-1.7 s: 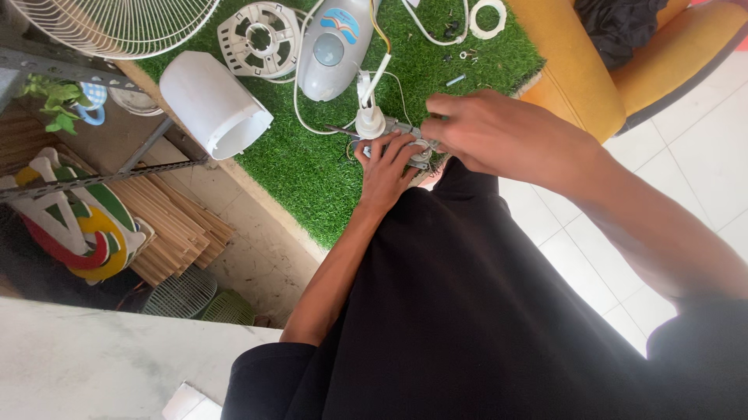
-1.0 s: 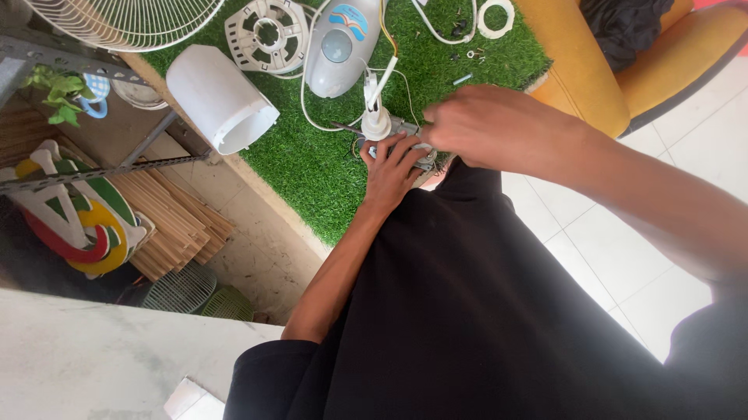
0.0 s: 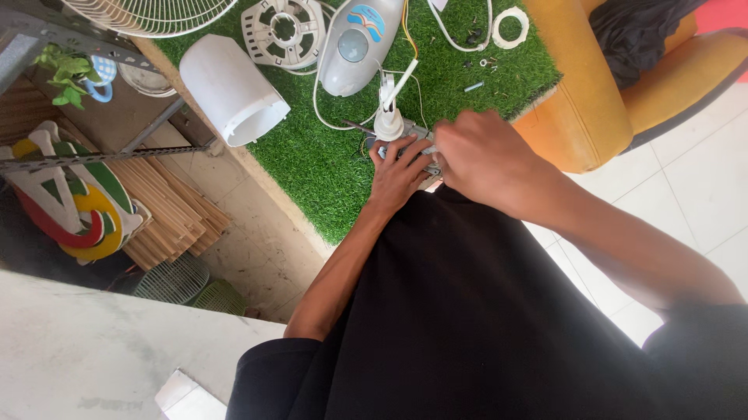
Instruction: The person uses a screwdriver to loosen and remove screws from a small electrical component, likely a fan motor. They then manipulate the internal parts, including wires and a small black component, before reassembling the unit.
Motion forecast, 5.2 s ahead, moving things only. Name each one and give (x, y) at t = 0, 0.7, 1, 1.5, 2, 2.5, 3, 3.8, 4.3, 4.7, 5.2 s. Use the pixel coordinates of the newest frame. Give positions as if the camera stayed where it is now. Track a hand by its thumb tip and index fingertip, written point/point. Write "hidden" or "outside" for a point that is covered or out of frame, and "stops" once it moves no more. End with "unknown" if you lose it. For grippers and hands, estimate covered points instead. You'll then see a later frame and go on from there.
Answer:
grey metal fan motor with white gearbox: (414, 145) (415, 144) (415, 143) (412, 140) (415, 142) (417, 141) (416, 146) (409, 155) (384, 157) (409, 147) (409, 140)
green-handled screwdriver: (430, 150) (476, 135) (498, 127) (536, 114) (451, 159) (451, 163) (449, 160) (460, 168) (490, 160) (489, 163) (473, 164)
left hand: (429, 176)/(431, 159) (430, 174)/(433, 153) (433, 171)/(434, 148) (436, 160)/(435, 136) (442, 160)/(437, 129) (441, 163)/(446, 127) (417, 166)/(410, 128) (426, 186)/(390, 130) (387, 186)/(359, 133) (398, 163)/(380, 127) (392, 146)/(374, 123)
right hand: (447, 161)/(455, 151) (478, 146)/(462, 139) (456, 142)/(463, 115) (587, 61)/(568, 75) (433, 171)/(439, 136) (431, 174)/(440, 135) (421, 177)/(430, 134) (434, 176)/(430, 134) (471, 159)/(464, 142) (463, 174)/(447, 138) (445, 171)/(436, 136)

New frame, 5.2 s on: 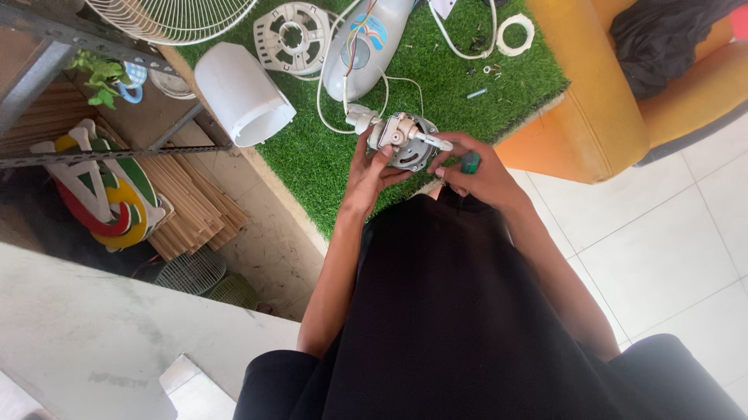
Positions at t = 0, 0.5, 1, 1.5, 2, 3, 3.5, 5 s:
grey metal fan motor with white gearbox: (407, 140) (415, 141) (407, 148) (424, 147) (418, 154) (442, 149) (431, 154) (428, 161)
green-handled screwdriver: (469, 167) (487, 159) (527, 135) (524, 87) (572, 54) (546, 91) (505, 106) (535, 80)
left hand: (388, 145)/(375, 123) (409, 149)/(394, 118) (406, 161)/(385, 123) (422, 163)/(391, 128) (405, 170)/(383, 143) (446, 162)/(407, 137) (435, 166)/(402, 138) (428, 171)/(401, 139)
right hand: (441, 172)/(433, 137) (454, 152)/(447, 138) (502, 142)/(496, 126) (501, 111)/(496, 104) (530, 88)/(519, 76) (514, 123)/(511, 116) (486, 121)/(482, 113) (506, 95)/(504, 89)

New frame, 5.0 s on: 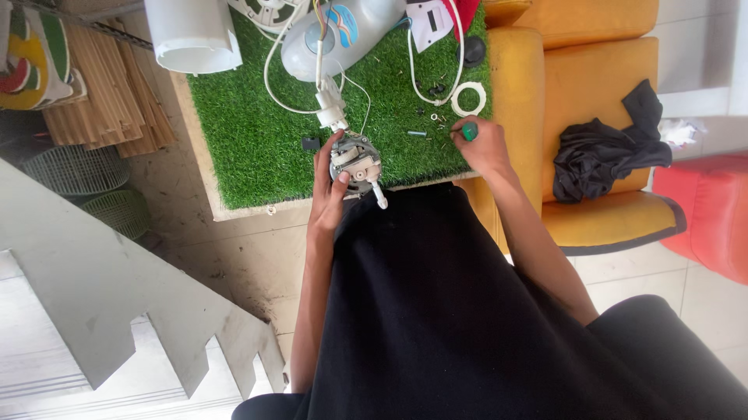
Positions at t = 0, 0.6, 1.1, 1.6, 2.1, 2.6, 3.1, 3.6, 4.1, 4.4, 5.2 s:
grey metal fan motor with white gearbox: (354, 165) (356, 166) (358, 171) (349, 165) (350, 146) (349, 144) (341, 143) (345, 136) stops
green-handled screwdriver: (469, 132) (468, 77) (404, 100) (322, 115) stops
small black capacitor: (311, 144) (311, 144) (311, 144) (311, 144) (312, 161) (313, 176) (317, 178) (331, 158) (328, 151) stops
left hand: (348, 174)/(338, 133) (348, 179)/(340, 138) (359, 191)/(345, 145) (351, 184)/(333, 138) (319, 157)/(316, 131) (331, 181)/(314, 168) (334, 177)/(323, 162) (349, 172)/(328, 145) (345, 161)/(332, 155) stops
right hand: (453, 136)/(453, 129) (459, 80)/(458, 71) (399, 98)/(402, 68) (383, 132)/(362, 108) (360, 163)/(346, 118) (356, 152)/(348, 113) (344, 155)/(337, 111) (348, 155)/(336, 112) (358, 172)/(341, 108) (349, 179)/(338, 106) (348, 181)/(340, 108)

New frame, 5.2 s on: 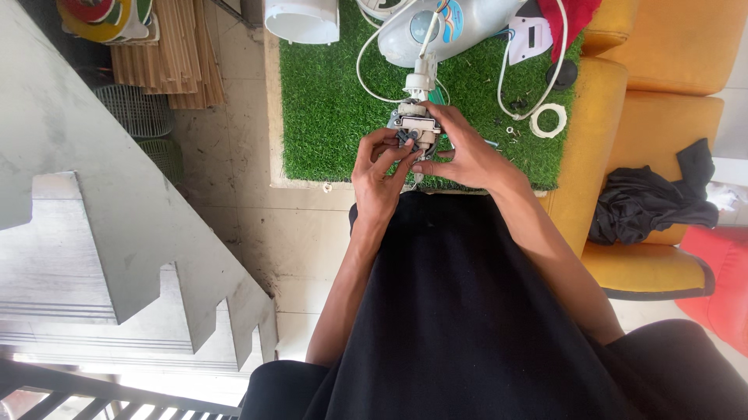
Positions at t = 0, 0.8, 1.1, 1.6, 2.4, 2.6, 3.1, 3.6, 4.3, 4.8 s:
grey metal fan motor with white gearbox: (417, 128) (418, 135) (425, 132) (426, 129) (423, 136) (416, 143) (420, 144) (406, 138) (398, 130) (406, 127)
small black capacitor: (407, 138) (384, 141) (395, 139) (400, 138) (388, 145) (382, 152) (394, 162) (375, 142) (370, 134) (379, 145)
left hand: (416, 155)/(411, 142) (394, 150)/(385, 128) (405, 148)/(396, 127) (411, 150)/(393, 120) (392, 159)/(378, 132) (388, 166)/(372, 137) (401, 176)/(386, 148) (380, 154)/(365, 131) (375, 144)/(359, 121) (388, 161)/(367, 129)
right hand: (415, 174)/(423, 103) (424, 168)/(424, 97) (432, 144)/(432, 98) (433, 121)/(434, 89) (439, 109)/(428, 96) (429, 126)/(430, 107) (434, 163)/(429, 125) (404, 172)/(414, 112) (389, 167)/(398, 94) (396, 161)/(409, 103)

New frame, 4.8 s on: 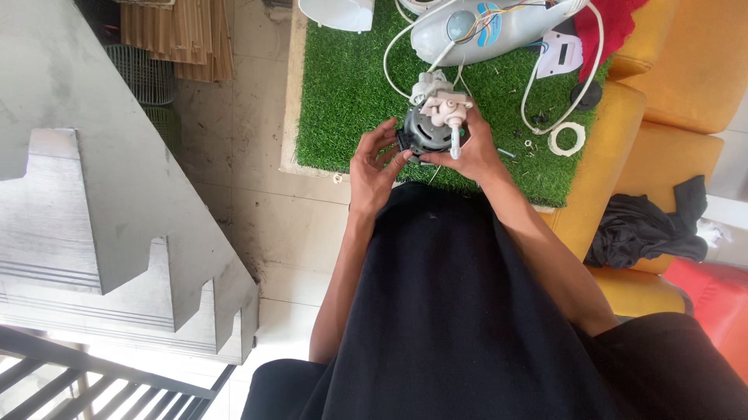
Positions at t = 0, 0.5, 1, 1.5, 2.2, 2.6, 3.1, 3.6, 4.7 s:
grey metal fan motor with white gearbox: (435, 125) (463, 122) (518, 125) (542, 125) (531, 102) (527, 96) (532, 86) (526, 86) (459, 120)
small black capacitor: (403, 140) (382, 138) (406, 158) (423, 148) (441, 226) (457, 184) (449, 180) (442, 180) (424, 144)
left hand: (410, 157)/(394, 122) (382, 149)/(368, 119) (399, 167)/(405, 144) (416, 153)/(418, 138) (443, 251)/(441, 205) (465, 203)/(452, 170) (455, 193)/(452, 165) (440, 193)/(437, 160) (452, 138)/(439, 121)
right hand: (419, 158)/(440, 101) (475, 148)/(479, 97) (551, 152)/(509, 95) (591, 149)/(526, 97) (575, 128)/(521, 82) (583, 111)/(513, 80) (586, 108)/(535, 65) (532, 106)/(540, 72) (432, 143)/(480, 117)

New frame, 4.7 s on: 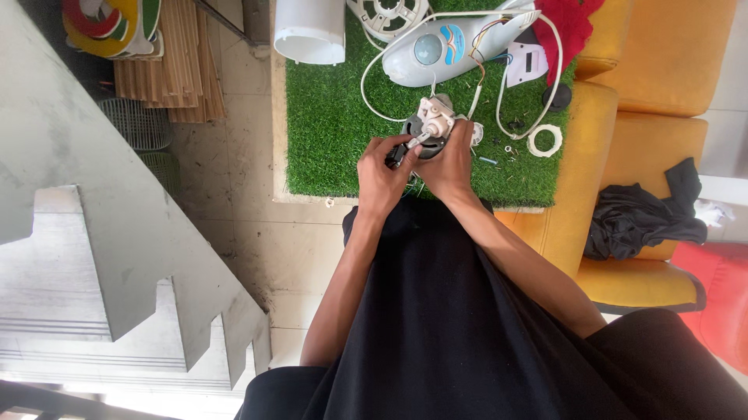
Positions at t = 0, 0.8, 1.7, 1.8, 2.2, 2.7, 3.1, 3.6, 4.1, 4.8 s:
grey metal fan motor with white gearbox: (430, 128) (433, 143) (414, 151) (412, 151) (412, 153) (407, 159) (410, 159) (422, 165) stops
small black capacitor: (396, 155) (400, 154) (354, 169) (362, 164) (397, 166) (407, 168) (371, 167) (378, 164) (415, 163) (415, 164)
left hand: (422, 146)/(408, 132) (418, 152)/(413, 141) (353, 177)/(363, 147) (364, 173)/(367, 146) (397, 179)/(388, 150) (402, 179)/(404, 157) (375, 183)/(365, 155) (381, 180)/(378, 147) (417, 183)/(420, 147) (415, 183)/(420, 149)
right hand: (408, 153)/(450, 123) (462, 160)/(423, 100) (416, 174)/(415, 123) (412, 174)/(413, 120) (403, 181)/(406, 128) (407, 185)/(400, 134) (409, 185)/(407, 130) (432, 194)/(417, 140) (435, 201)/(416, 138) (432, 200)/(417, 146)

